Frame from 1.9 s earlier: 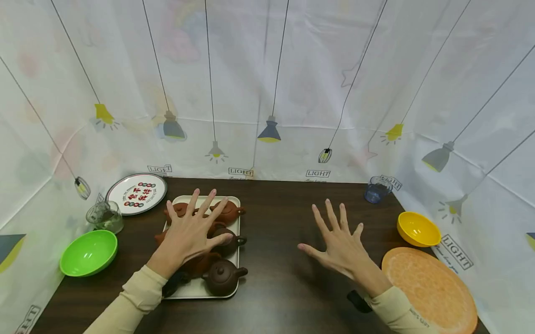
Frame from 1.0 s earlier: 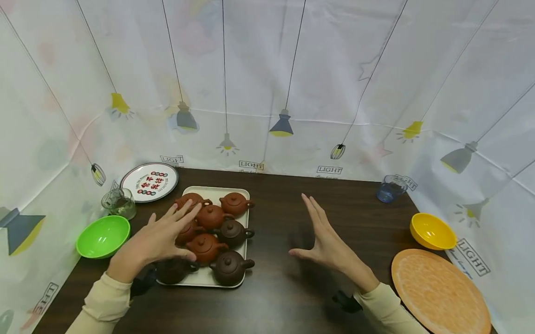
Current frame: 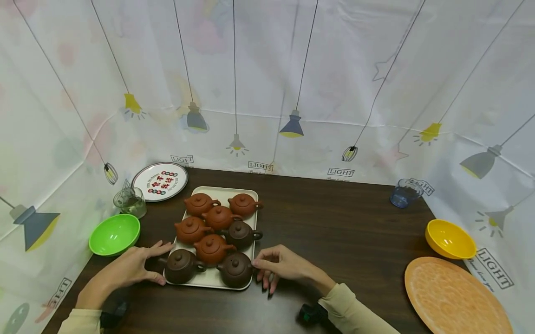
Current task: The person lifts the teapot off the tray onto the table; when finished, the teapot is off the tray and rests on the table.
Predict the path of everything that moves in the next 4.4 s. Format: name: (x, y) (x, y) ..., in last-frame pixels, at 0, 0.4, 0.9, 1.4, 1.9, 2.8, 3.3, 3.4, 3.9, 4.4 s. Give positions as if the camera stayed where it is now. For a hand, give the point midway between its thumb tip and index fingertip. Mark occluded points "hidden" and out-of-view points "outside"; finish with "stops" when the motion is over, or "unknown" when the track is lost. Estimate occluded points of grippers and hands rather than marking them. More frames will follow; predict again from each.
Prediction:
dark brown clay teapot: (236, 269) (237, 268) (262, 215) (268, 180) stops
right hand: (263, 265) (264, 263) (285, 217) (286, 185) (284, 185) (287, 176) (240, 209) (231, 222) (209, 262) (201, 273)

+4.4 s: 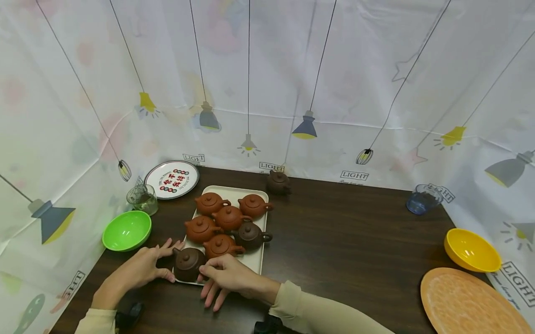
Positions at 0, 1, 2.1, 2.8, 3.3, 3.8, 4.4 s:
dark brown clay teapot: (189, 264) (220, 228) (305, 185) stops
right hand: (209, 274) (244, 240) (315, 192) (291, 204) (245, 252) (239, 254) (247, 250)

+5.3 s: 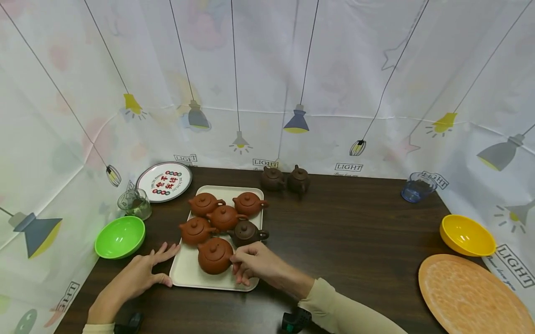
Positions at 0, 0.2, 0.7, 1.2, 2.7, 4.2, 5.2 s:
red-brown clay teapot: (215, 256) (226, 242) (293, 193) (328, 182) stops
dark brown clay teapot: (246, 234) (246, 234) (246, 234) (246, 234) (246, 236) (329, 201) (349, 185)
right hand: (244, 262) (255, 250) (312, 205) (336, 191) (269, 240) (344, 213) (357, 191)

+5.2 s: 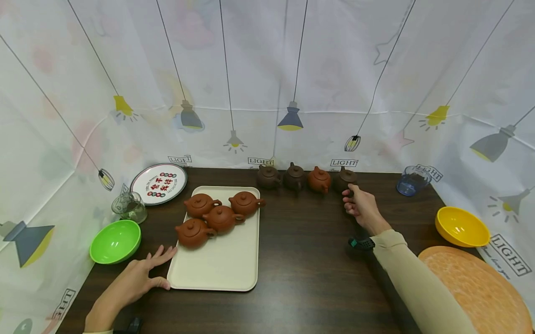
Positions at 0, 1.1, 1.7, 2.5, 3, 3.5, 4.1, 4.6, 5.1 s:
red-brown clay teapot: (192, 234) (192, 234) (192, 234) (198, 241) (219, 250) (288, 230) (374, 178) (371, 182) (371, 182)
right hand: (353, 187) (295, 197) (226, 236) (218, 249) (246, 254) (311, 236) (386, 188) stops

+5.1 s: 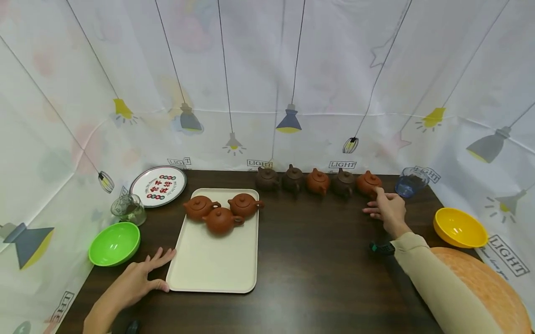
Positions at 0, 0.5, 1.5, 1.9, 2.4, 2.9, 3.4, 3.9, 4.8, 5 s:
round red-brown clay teapot: (220, 221) (220, 221) (220, 221) (221, 221) (226, 224) (279, 200) (286, 205) stops
right hand: (381, 189) (344, 186) (247, 217) (244, 230) (252, 228) (300, 211) (306, 214) (303, 202) (260, 213) (259, 215)

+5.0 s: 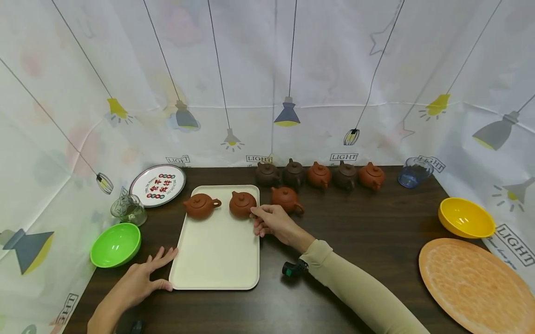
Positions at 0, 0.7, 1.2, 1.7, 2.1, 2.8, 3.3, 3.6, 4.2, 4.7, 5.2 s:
red-brown clay teapot: (242, 205) (267, 194) (321, 200) (320, 206) stops
squat red-brown clay teapot: (200, 206) (200, 206) (200, 206) (200, 206) (200, 206) (200, 206) (200, 206) (199, 206) (222, 213) (277, 215) (345, 206)
right hand: (260, 212) (289, 204) (337, 209) (337, 213) (338, 205) (249, 201) (224, 205) (223, 205) (248, 210) (303, 212) (368, 214)

